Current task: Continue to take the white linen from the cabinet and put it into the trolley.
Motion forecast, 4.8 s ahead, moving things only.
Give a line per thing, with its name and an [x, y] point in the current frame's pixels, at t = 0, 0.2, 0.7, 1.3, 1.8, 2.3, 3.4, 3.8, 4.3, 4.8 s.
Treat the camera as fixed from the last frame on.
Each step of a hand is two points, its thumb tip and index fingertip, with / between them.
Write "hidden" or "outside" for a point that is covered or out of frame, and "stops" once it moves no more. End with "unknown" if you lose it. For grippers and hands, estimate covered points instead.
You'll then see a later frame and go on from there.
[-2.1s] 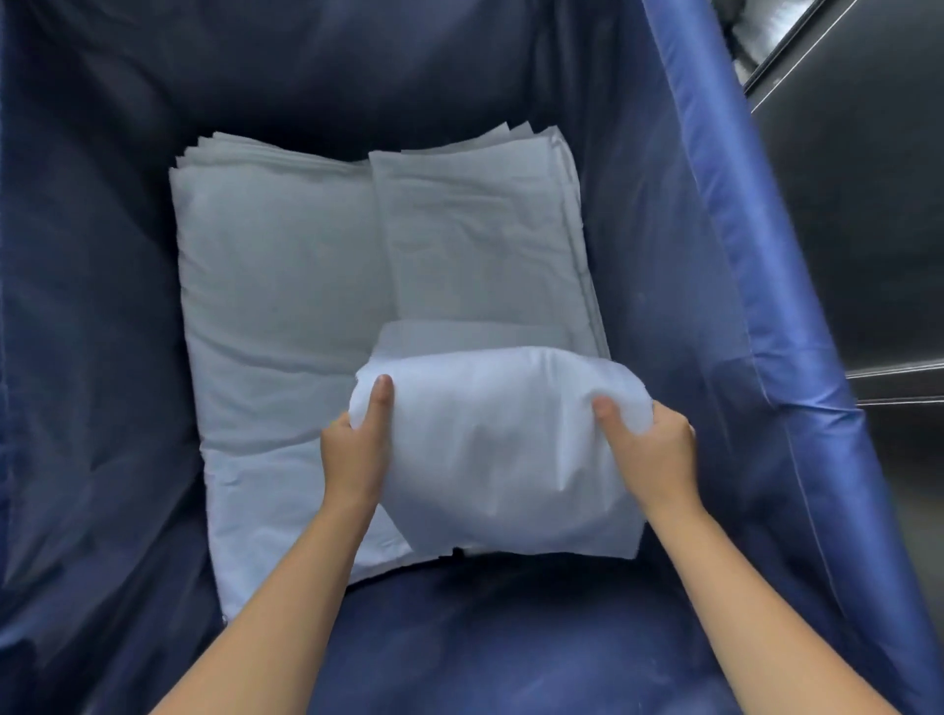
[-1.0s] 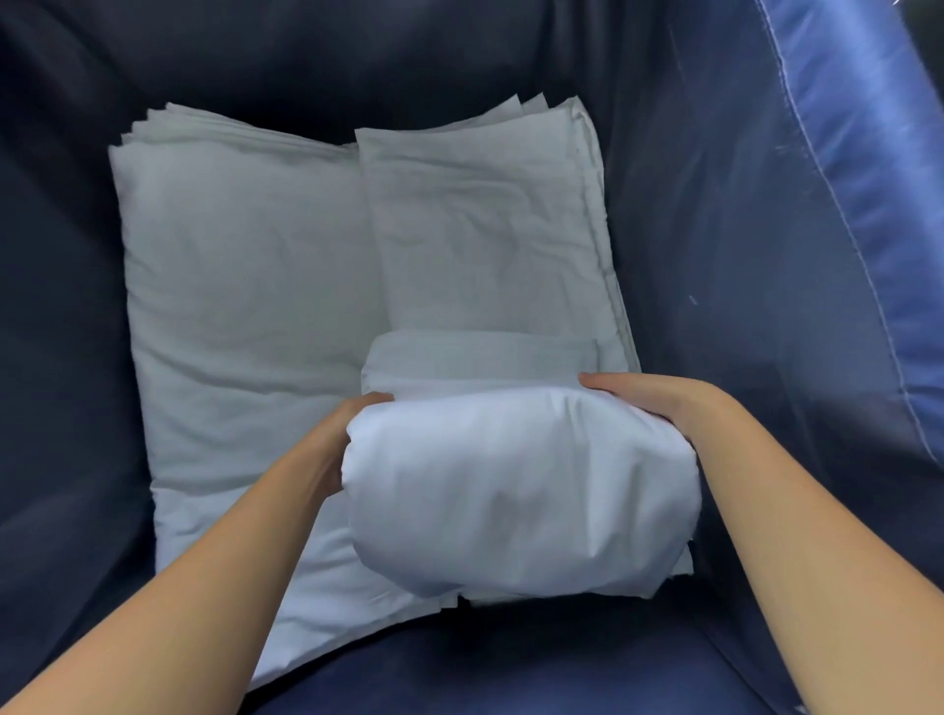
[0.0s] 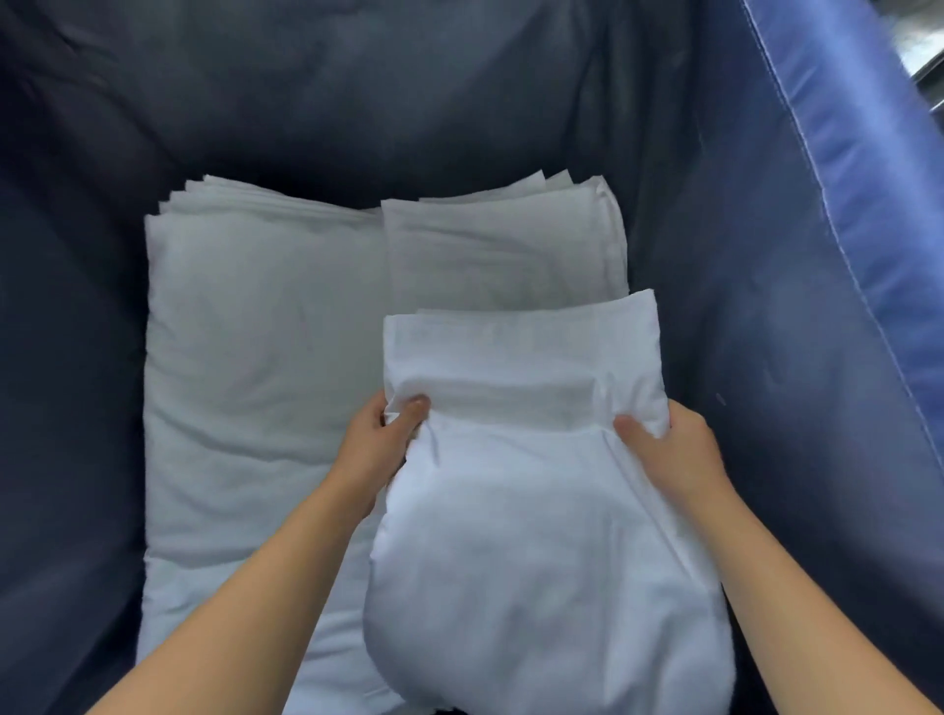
folded white linen: [538, 509] [534, 477] [526, 452] [516, 374] [517, 389] [517, 420] [535, 442] [536, 437] [532, 419] [532, 419]
left hand: [422, 397]/[423, 396] [419, 352]/[406, 356] [426, 354]/[421, 364] [409, 270]/[402, 287] [417, 274]/[409, 294] [431, 361]/[419, 379] [462, 514]/[450, 528] [477, 488]/[424, 459] [509, 427]/[476, 375] [502, 367]/[463, 317]
right hand: [618, 413]/[622, 411] [605, 363]/[617, 365] [605, 382]/[608, 391] [609, 289]/[613, 299] [574, 306]/[602, 297] [585, 379]/[621, 394] [639, 512]/[666, 523] [572, 494]/[613, 437] [535, 428]/[566, 372] [531, 381]/[563, 333]

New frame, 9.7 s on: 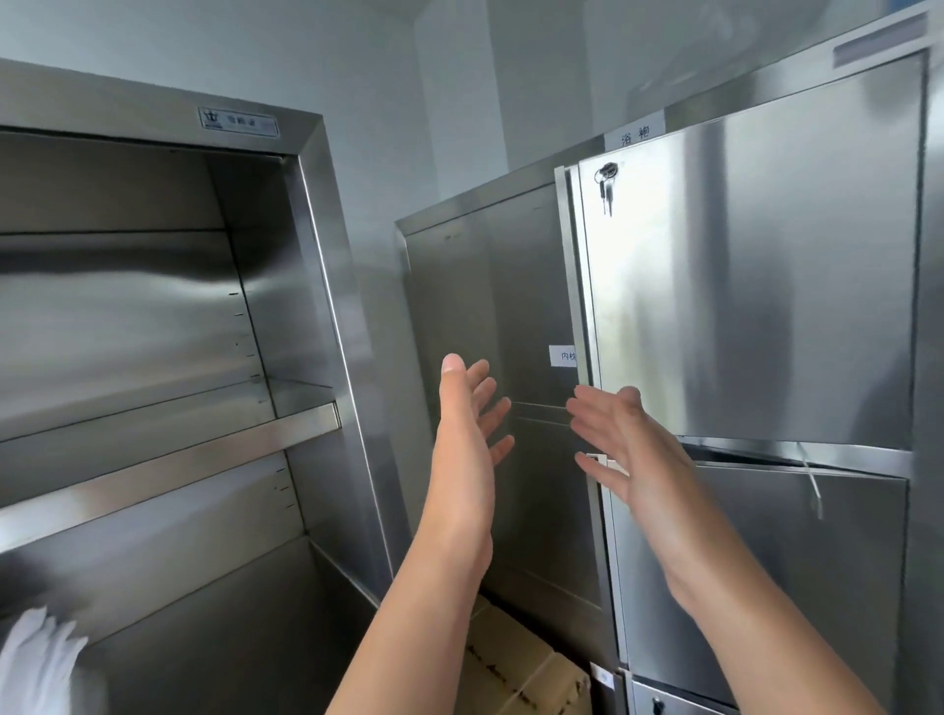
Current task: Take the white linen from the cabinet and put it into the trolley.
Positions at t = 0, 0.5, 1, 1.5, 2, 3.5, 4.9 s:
left hand: [454, 357]/[491, 352] [663, 307]/[686, 309] outside outside outside outside outside
right hand: [623, 393]/[571, 378] [900, 347]/[784, 338] outside outside outside outside outside

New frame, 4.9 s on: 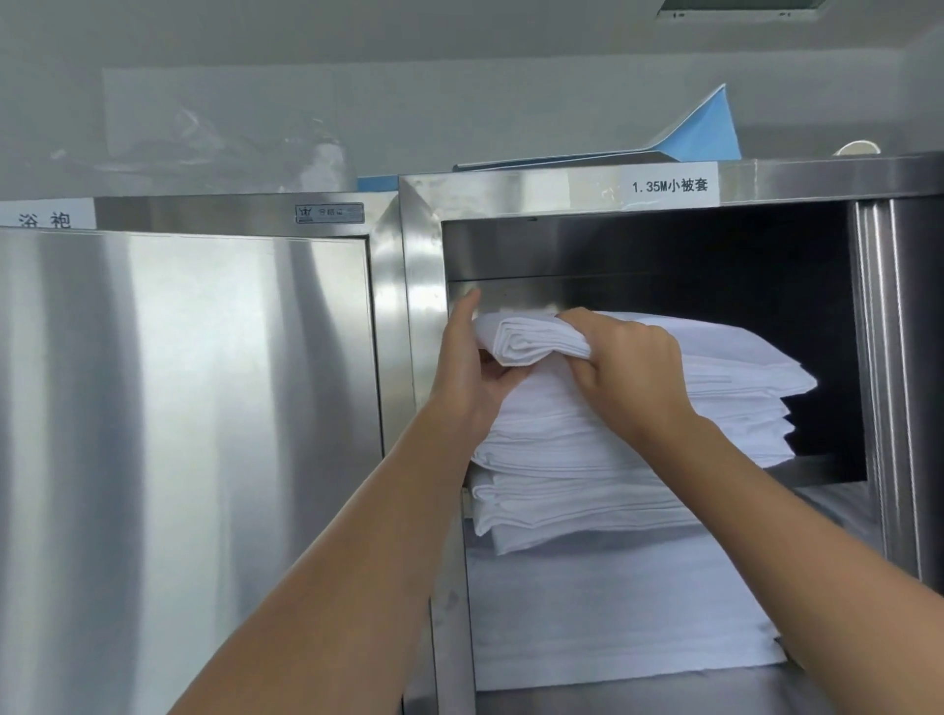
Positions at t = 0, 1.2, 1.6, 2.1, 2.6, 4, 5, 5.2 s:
folded white linen: [649, 346] [608, 456] [611, 461] [619, 477] [610, 476] [779, 488] hidden hidden
left hand: [489, 293]/[519, 317] [494, 378]/[499, 332] [507, 344]/[502, 344] [487, 371]/[488, 382] [507, 352]/[497, 373] [524, 252]/[525, 296] unknown
right hand: [569, 341]/[559, 331] [715, 339]/[747, 362] [716, 346]/[760, 366] [753, 377]/[798, 397] [722, 339]/[739, 384] outside unknown

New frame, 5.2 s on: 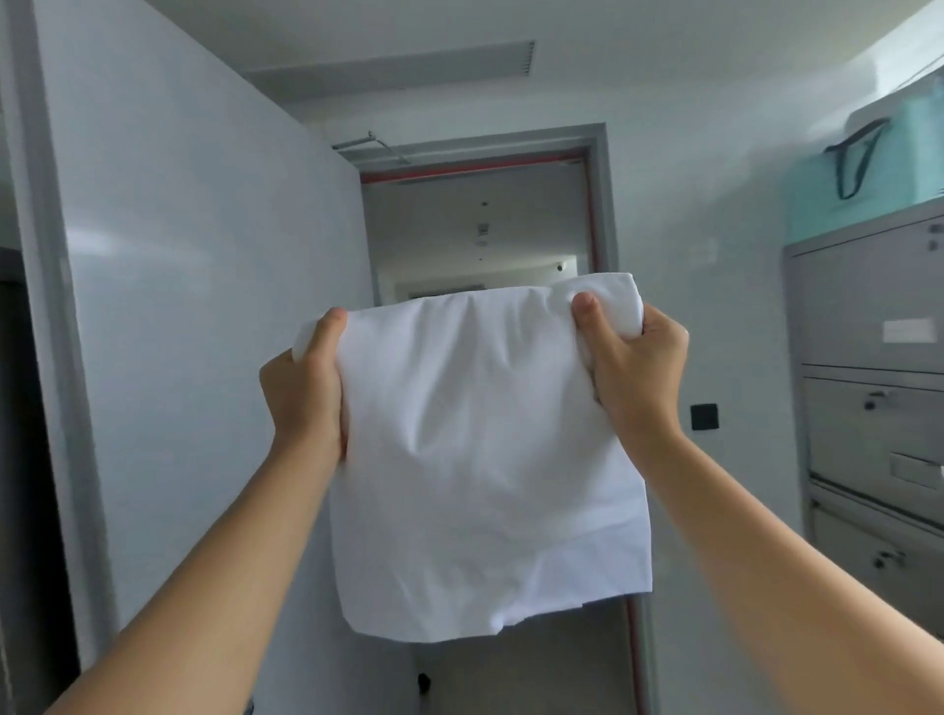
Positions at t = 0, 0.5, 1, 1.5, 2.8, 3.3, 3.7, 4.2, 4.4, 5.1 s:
folded white linen: [484, 450] [653, 491] outside hidden hidden hidden hidden hidden hidden hidden
left hand: [345, 308]/[341, 348] [524, 329]/[529, 361] outside outside outside unknown
right hand: [583, 293]/[627, 348] [797, 325]/[860, 400] unknown

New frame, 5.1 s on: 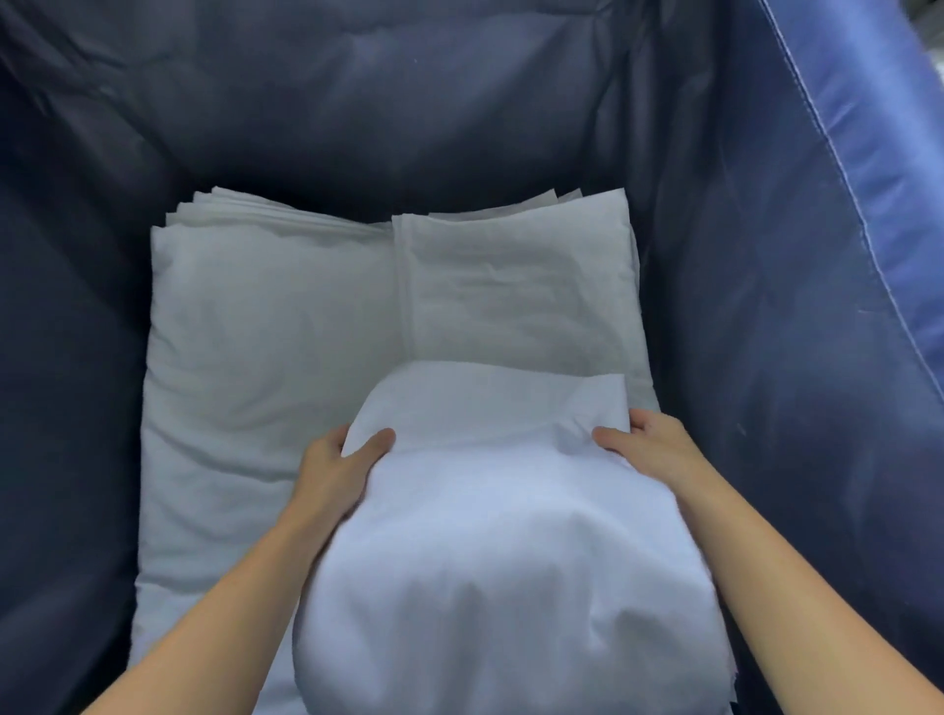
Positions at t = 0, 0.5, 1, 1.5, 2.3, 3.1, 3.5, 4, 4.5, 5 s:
folded white linen: [509, 538] [518, 408] [525, 419] [539, 419] [540, 466] [544, 468] stops
left hand: [388, 431]/[383, 438] [409, 272]/[406, 281] [422, 290]/[413, 295] [431, 308]/[424, 324] [442, 490]/[431, 513] [483, 531]/[409, 509] [520, 517]/[445, 455] [455, 387]/[411, 366] unknown
right hand: [597, 436]/[594, 428] [610, 249]/[609, 248] [594, 318]/[615, 321] [622, 315]/[640, 336] [641, 473]/[667, 521] [630, 520]/[684, 475] [568, 507]/[623, 452] [606, 384]/[600, 367] unknown

